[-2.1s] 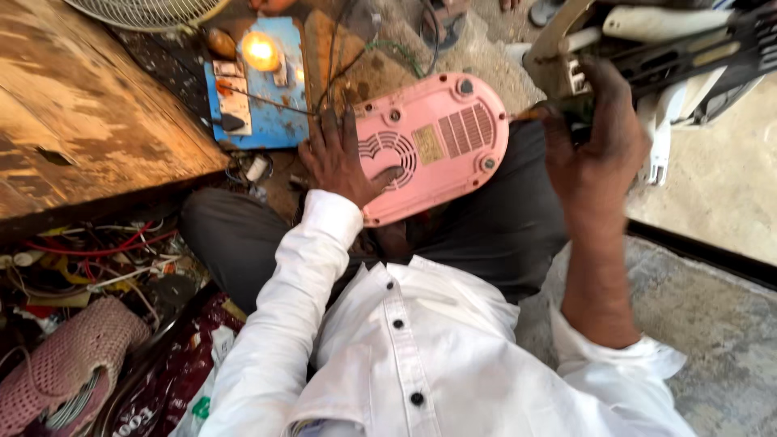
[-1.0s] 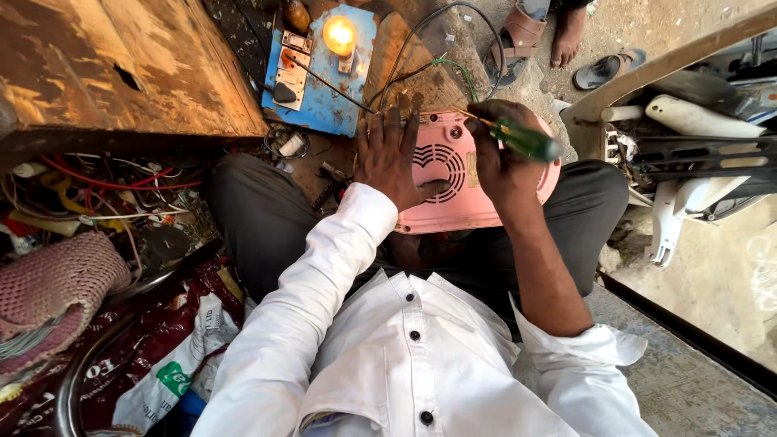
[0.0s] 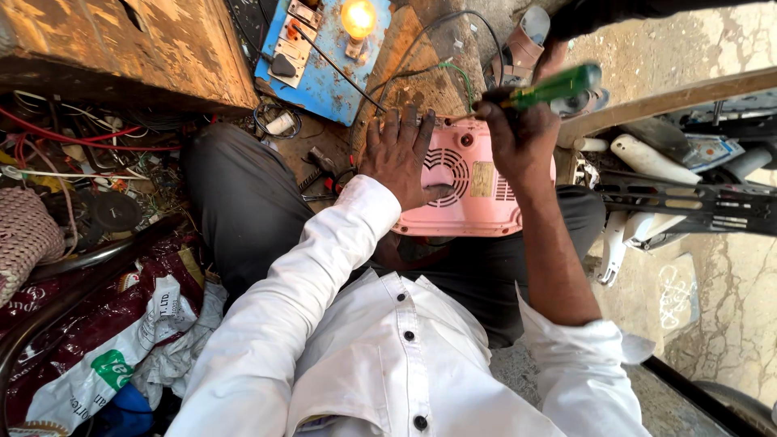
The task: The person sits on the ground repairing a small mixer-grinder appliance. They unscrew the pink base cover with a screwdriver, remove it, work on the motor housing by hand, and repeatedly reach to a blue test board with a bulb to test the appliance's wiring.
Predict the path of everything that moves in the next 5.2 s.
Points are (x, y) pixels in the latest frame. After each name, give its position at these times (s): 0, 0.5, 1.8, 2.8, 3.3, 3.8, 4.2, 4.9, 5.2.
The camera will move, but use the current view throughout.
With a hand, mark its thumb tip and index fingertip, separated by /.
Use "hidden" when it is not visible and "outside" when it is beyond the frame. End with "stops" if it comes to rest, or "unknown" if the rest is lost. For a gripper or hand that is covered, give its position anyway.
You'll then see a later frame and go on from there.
mixer-grinder with pink base: (467, 177) (463, 183) (446, 174) (446, 183) (442, 187) (450, 177) (445, 180) (451, 171) (446, 167)
green-handled screwdriver: (534, 95) (508, 86) (491, 104) hidden hidden (500, 99) (488, 86) (533, 125) (658, 256)
left hand: (443, 193)/(424, 112) (451, 141)/(442, 91) (417, 129)/(425, 100) (421, 127)/(426, 111) (419, 126)/(428, 111) (421, 131)/(432, 108) (422, 129)/(430, 109) (435, 128)/(433, 112) (423, 128)/(417, 104)
right hand: (483, 104)/(486, 99) (472, 103)/(477, 100) (488, 101)/(490, 53) (454, 95)/(481, 35) (461, 114)/(477, 60) (503, 91)/(542, 48) (477, 81)/(514, 43) (557, 121)/(585, 109) (703, 230)/(724, 211)

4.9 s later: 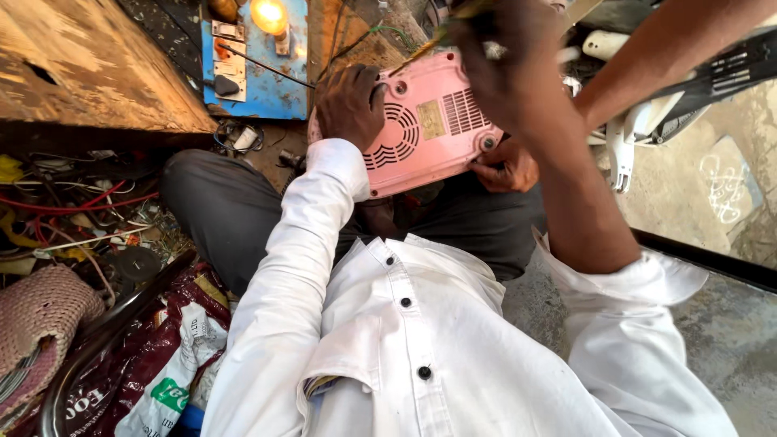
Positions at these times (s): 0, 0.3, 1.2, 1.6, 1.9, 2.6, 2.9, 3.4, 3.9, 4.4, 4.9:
mixer-grinder with pink base: (413, 124) (411, 123) (399, 128) (388, 153) (399, 154) (391, 150) (380, 142) stops
green-handled screwdriver: (439, 39) (619, 128) (511, 180) (517, 208) (493, 182) (385, 237) (393, 234) (403, 225) (415, 226) (412, 223) (439, 208)
left hand: (383, 88)/(375, 72) (375, 92)/(362, 72) (328, 107)/(312, 89) (324, 102)/(303, 70) (413, 166)/(393, 109) (376, 244)/(359, 201) (385, 248)/(374, 229) (396, 238)/(384, 219) (402, 240)/(397, 219) (401, 235)/(394, 215) (440, 226)/(429, 192)
right hand: (463, 27)/(476, 1) (652, 84)/(670, 58) (479, 119)/(491, 110) (473, 162)/(496, 137) (500, 93)/(498, 99) (443, 130)/(455, 97) (437, 125)/(441, 106) (439, 123)/(440, 104) (440, 125)/(445, 111) stops

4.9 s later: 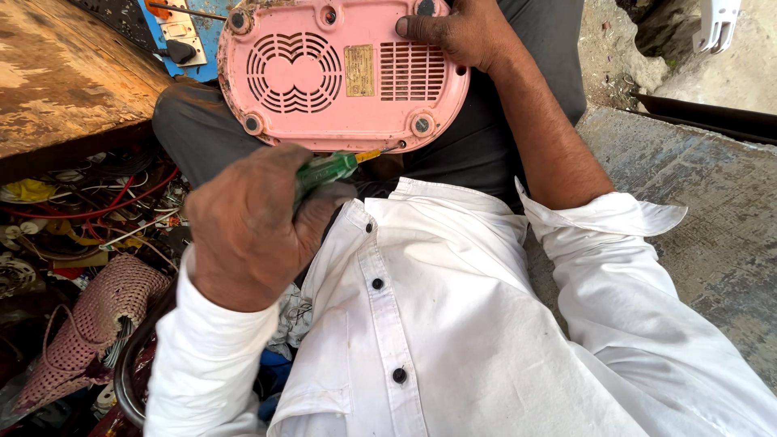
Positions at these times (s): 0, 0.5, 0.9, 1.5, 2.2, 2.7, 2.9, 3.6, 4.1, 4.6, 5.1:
mixer-grinder with pink base: (345, 73) (347, 67) (345, 60) (346, 64) (344, 62) (344, 62) (342, 68) (322, 78) (307, 68) (313, 69) (316, 74)
green-handled screwdriver: (340, 165) (371, 155) (366, 152) (360, 148) (361, 151) (361, 153) (361, 153) (352, 169) (321, 159) (295, 168) (279, 200)
left hand: (353, 185)/(311, 152) (336, 171)/(340, 160) (371, 170)/(384, 141) (351, 167)/(340, 150) (370, 193)/(367, 147) (350, 187)/(362, 168) (339, 173)/(320, 161) (319, 221)/(313, 214) (280, 190)/(283, 177) (274, 191)/(258, 185) (262, 225)/(254, 208)
right hand: (403, 26)/(413, 6) (402, 29)/outside (401, 27)/outside (401, 25)/outside (400, 28)/outside (398, 28)/outside (395, 29)/outside (373, 34)/outside (354, 24)/outside (365, 31)/outside (371, 34)/outside

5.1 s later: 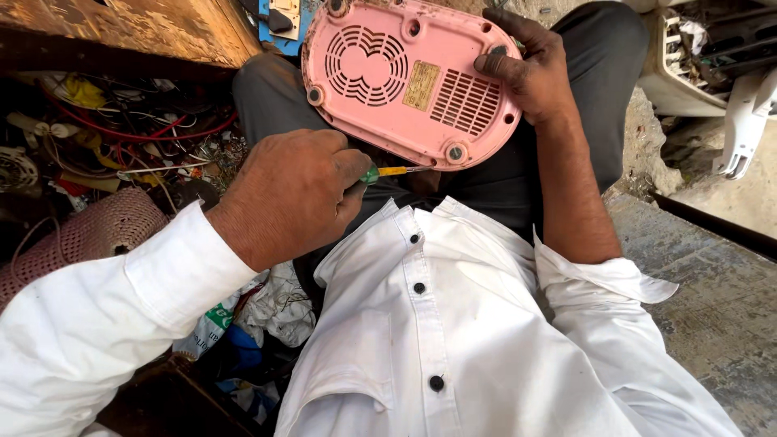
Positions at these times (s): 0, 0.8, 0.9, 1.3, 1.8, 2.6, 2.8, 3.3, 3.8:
mixer-grinder with pink base: (410, 83) (411, 81) (411, 81) (409, 78) (407, 76) (397, 73) (397, 71) (396, 71) (392, 56)
green-handled screwdriver: (376, 174) (371, 151) (376, 153) (386, 159) (399, 166) (428, 158) (429, 149) (440, 147) hidden
left hand: (352, 191)/(353, 173) (356, 155)/(348, 144) (360, 157)/(351, 147) (393, 181)/(391, 168) (360, 185)/(360, 179) (397, 177)/(413, 154) (399, 171)/(409, 152) (407, 166)/(410, 157) (461, 163)/(464, 127)
right hand: (477, 65)/(488, 14) (479, 63)/(488, 14) (480, 63)/(489, 14) (475, 59)/(487, 10) (474, 63)/(484, 15) (461, 79)/(480, 23) (460, 78)/(478, 22) (459, 78)/(478, 23) (464, 70)/(479, 16)

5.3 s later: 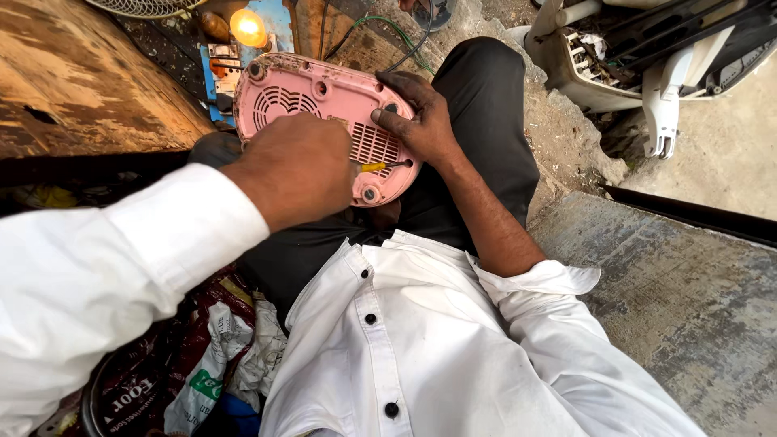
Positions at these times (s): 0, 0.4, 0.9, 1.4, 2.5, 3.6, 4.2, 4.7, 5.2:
mixer-grinder with pink base: (330, 121) (338, 121) (379, 118) (386, 117) (365, 121) (377, 60) (367, 74) (366, 79) (349, 71)
green-handled screwdriver: (368, 168) (352, 157) (190, 193) (200, 177) (231, 77) (309, 101) (312, 129) (329, 149) (321, 176)
left hand: (357, 179)/(342, 163) (324, 172)/(314, 164) (204, 208)/(190, 192) (223, 189)/(210, 189) (248, 78)/(240, 90) (324, 108)/(330, 111) (324, 140)/(311, 143) (333, 159)/(323, 160) (244, 165)/(240, 161)
right hand: (377, 118)/(384, 77) (392, 109)/(391, 64) (422, 111)/(412, 60) (428, 111)/(415, 60) (405, 111)/(391, 54) (344, 152)/(333, 120) (336, 168)/(329, 147) (357, 29)/(361, 16) unknown

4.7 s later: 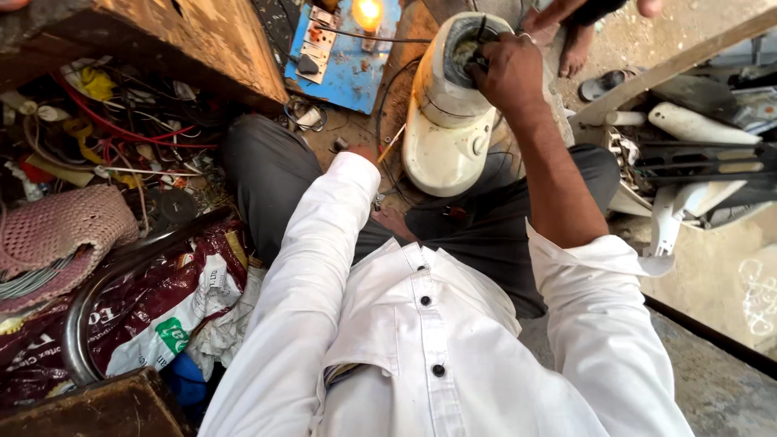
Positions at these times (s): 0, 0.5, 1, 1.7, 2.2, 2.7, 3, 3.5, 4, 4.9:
mixer-grinder with pink base: (454, 107) (451, 96) (447, 83) (447, 83) (447, 83) (447, 83) (465, 98) (474, 113) stops
green-handled screwdriver: (385, 153) (377, 176) hidden hidden hidden hidden hidden hidden hidden hidden
small black coupler: hidden hidden hidden hidden hidden (266, 148) (424, 63) hidden hidden (462, 59)
left hand: (380, 163)/(369, 159) (309, 137)/(306, 131) (243, 167)/(234, 164) (318, 248)/(307, 235) (317, 137)/(315, 131) (284, 130)/(281, 124) (433, 70)/(431, 56) (461, 48)/(461, 49) (455, 48)/(455, 46) (464, 45)/(456, 41)

